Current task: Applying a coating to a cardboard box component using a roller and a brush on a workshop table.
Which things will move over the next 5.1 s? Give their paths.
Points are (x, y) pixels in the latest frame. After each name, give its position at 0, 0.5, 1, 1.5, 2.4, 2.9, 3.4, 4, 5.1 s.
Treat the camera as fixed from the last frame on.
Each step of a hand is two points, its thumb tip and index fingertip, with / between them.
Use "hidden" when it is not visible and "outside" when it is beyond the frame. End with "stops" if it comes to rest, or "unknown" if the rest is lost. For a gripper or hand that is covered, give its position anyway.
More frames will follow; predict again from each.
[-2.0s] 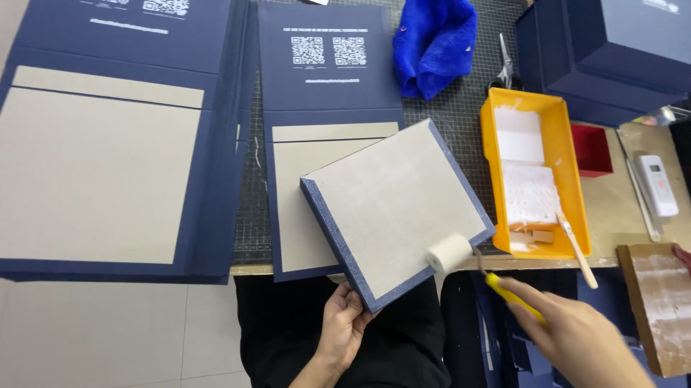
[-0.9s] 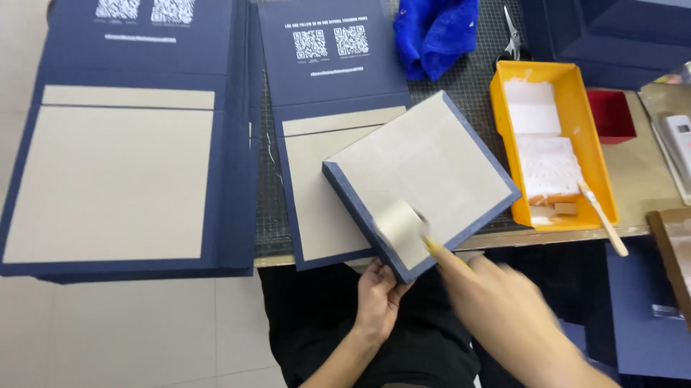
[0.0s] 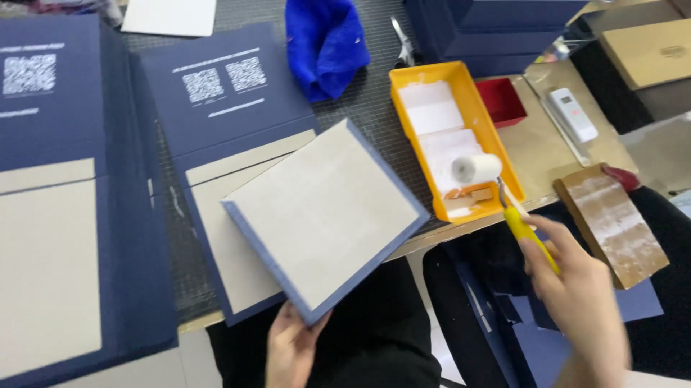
navy and beige cardboard box tray: (325, 219) (308, 243) stops
small wooden-handled brush: (521, 211) (521, 211) (527, 182) (481, 196) (495, 196) (510, 190) (542, 189) (568, 202) (556, 192)
left hand: (304, 312)/(304, 291) (257, 324)/(268, 314) (257, 323)/(267, 313) (260, 323)/(267, 312) (260, 324)/(268, 312) (263, 324)/(269, 310) (267, 326)/(269, 309) (261, 324)/(268, 311) (263, 322)/(268, 310)
right hand: (513, 251)/(507, 224) (510, 234)/(514, 214) (525, 186)/(527, 175) (477, 197)/(474, 196) (477, 197)/(477, 199) (507, 183)/(503, 191) (563, 180)/(559, 185) (586, 203)/(579, 198) (582, 210)/(576, 199)

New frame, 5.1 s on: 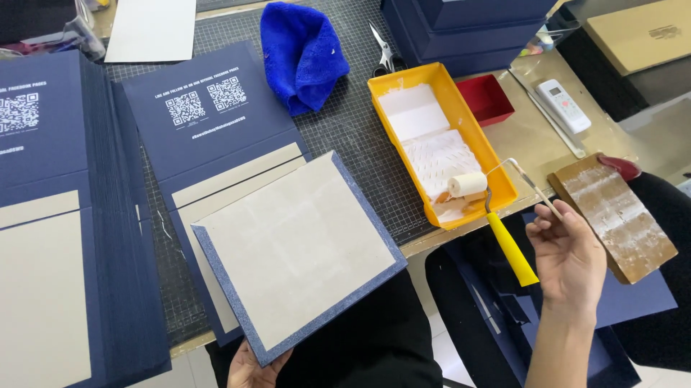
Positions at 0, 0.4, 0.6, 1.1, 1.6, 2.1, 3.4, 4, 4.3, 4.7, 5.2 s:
navy and beige cardboard box tray: (299, 254) (299, 254) (298, 254) (300, 254) (301, 254) (304, 254) (328, 218) (321, 215) (324, 213) (320, 210) (320, 209)
small wooden-handled brush: (540, 194) (544, 204) (548, 202) (520, 196) (526, 178) (533, 180) (333, 238) (244, 248) (279, 255) (309, 282) (355, 304)
left hand: (255, 342)/(262, 329) (252, 340)/(261, 328) (254, 341)/(261, 327) (252, 339)/(262, 326) (248, 335)/(263, 328) (245, 335)/(264, 327) (318, 310)/(328, 290) (322, 301)/(331, 286) stops
right hand: (565, 212)/(559, 201) (577, 214)/(556, 213) (590, 213)/(568, 215) (547, 206)/(534, 205) (552, 201)/(548, 193) (549, 210)/(551, 189) (353, 231)/(338, 232) (240, 245)/(243, 244) (275, 252)/(279, 252) (304, 274)/(310, 279) (347, 306)/(355, 307)

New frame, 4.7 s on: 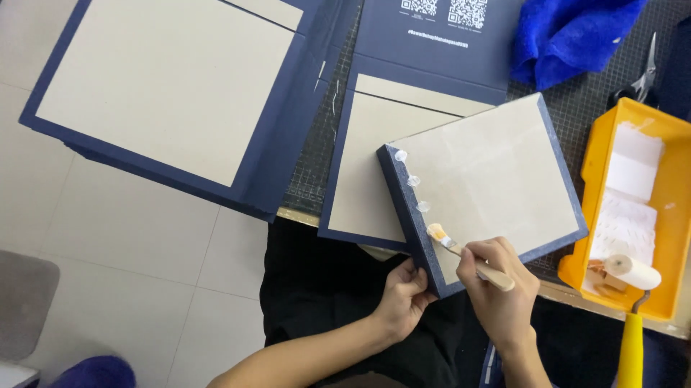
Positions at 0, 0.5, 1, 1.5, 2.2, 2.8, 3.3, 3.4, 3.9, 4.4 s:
navy and beige cardboard box tray: (484, 190) (483, 189) (483, 190) (480, 197) (482, 190) (477, 193) (475, 196) stops
small wooden-handled brush: (470, 258) (495, 307) (521, 311) (619, 281) (569, 307) (498, 242) (437, 173) (426, 156) (424, 183) (445, 218)
right hand: (471, 248)/(472, 256) (487, 303)/(491, 309) (514, 307)/(512, 306) (615, 270)/(612, 274) (566, 301)/(561, 307) (501, 232)/(490, 233) (424, 165)/(426, 172) (421, 155)/(421, 158) (415, 179)/(417, 179) (436, 212)/(435, 218)

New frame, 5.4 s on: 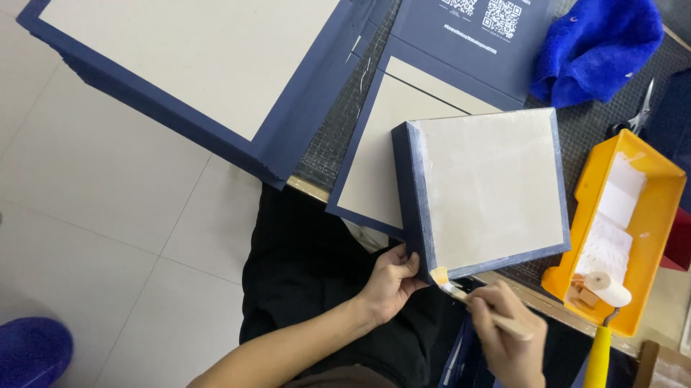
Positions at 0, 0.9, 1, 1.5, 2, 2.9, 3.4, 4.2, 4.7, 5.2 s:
small wooden-handled brush: (480, 307) (480, 203) (480, 218) (481, 262) (455, 140) (491, 118) (465, 139) (497, 177) (499, 219) (514, 232)
right hand: (478, 294)/(471, 300) (469, 198)/(471, 217) (474, 212)/(471, 228) (466, 252)/(471, 285) (444, 136)/(444, 156) (493, 98)/(479, 128) (475, 123)/(466, 149) (496, 166)/(489, 179) (502, 202)/(489, 214) (511, 221)/(502, 230)

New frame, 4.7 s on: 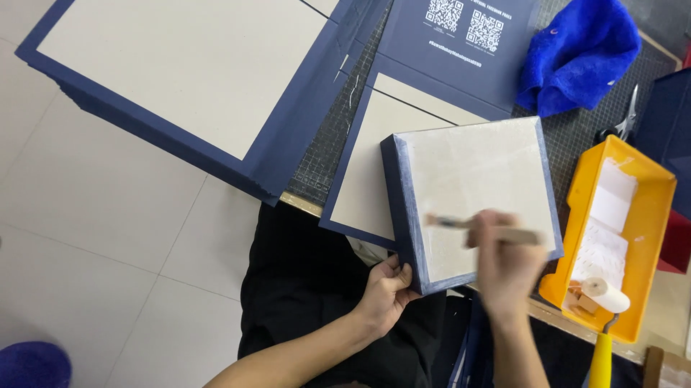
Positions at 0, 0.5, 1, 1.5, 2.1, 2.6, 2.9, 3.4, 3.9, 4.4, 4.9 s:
navy and beige cardboard box tray: (474, 203) (471, 200) (472, 197) (473, 196) (470, 200) (456, 198) stops
small wooden-handled brush: (484, 228) (499, 240) (473, 283) (529, 298) (597, 288) (631, 347) (603, 318) (617, 320) (631, 320) (668, 354) (659, 383)
left hand: (413, 264)/(421, 258) (410, 263)/(418, 256) (409, 262)/(416, 256) (410, 265)/(414, 260) (411, 266)/(418, 260) (402, 266)/(407, 254) stops
right hand: (485, 211)/(474, 223) (496, 230)/(488, 238) (484, 267)/(477, 271) (525, 282)/(503, 301) (614, 279)/(586, 289) (621, 335)/(622, 335) (595, 311)/(598, 309) (600, 307)/(595, 306) (619, 308)/(602, 317) (685, 351)/(674, 351) outside/(660, 381)

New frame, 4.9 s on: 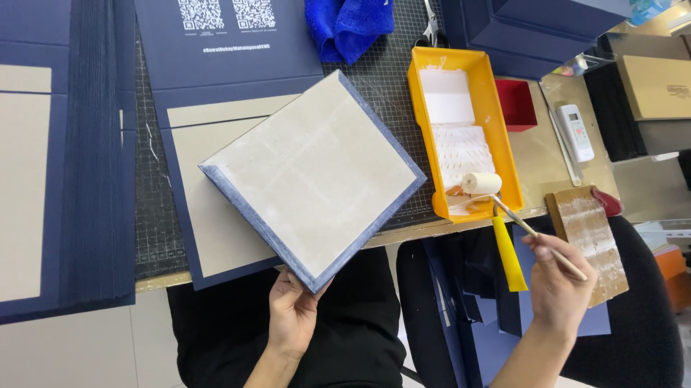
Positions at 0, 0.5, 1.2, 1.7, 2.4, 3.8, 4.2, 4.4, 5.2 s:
navy and beige cardboard box tray: (314, 179) (316, 179) (315, 180) (315, 181) (314, 181) (315, 182) (316, 183) (317, 185) (301, 205)
small wooden-handled brush: (537, 237) (542, 238) (545, 238) (554, 242) (581, 229) (561, 211) (581, 206) (551, 199) (389, 114)
left hand: (297, 270)/(303, 255) (303, 273)/(302, 253) (301, 271)/(303, 251) (302, 272)/(302, 252) (298, 271)/(301, 252) (294, 270)/(303, 254) (296, 269)/(306, 253) (292, 271)/(302, 256) (241, 289)/(259, 272)
right hand: (535, 250)/(537, 235) (550, 247)/(548, 235) (540, 255)/(554, 237) (550, 255)/(559, 243) (567, 246)/(570, 240) (551, 226)/(568, 212) (580, 220)/(593, 214) (553, 220)/(562, 211) (394, 106)/(395, 114)

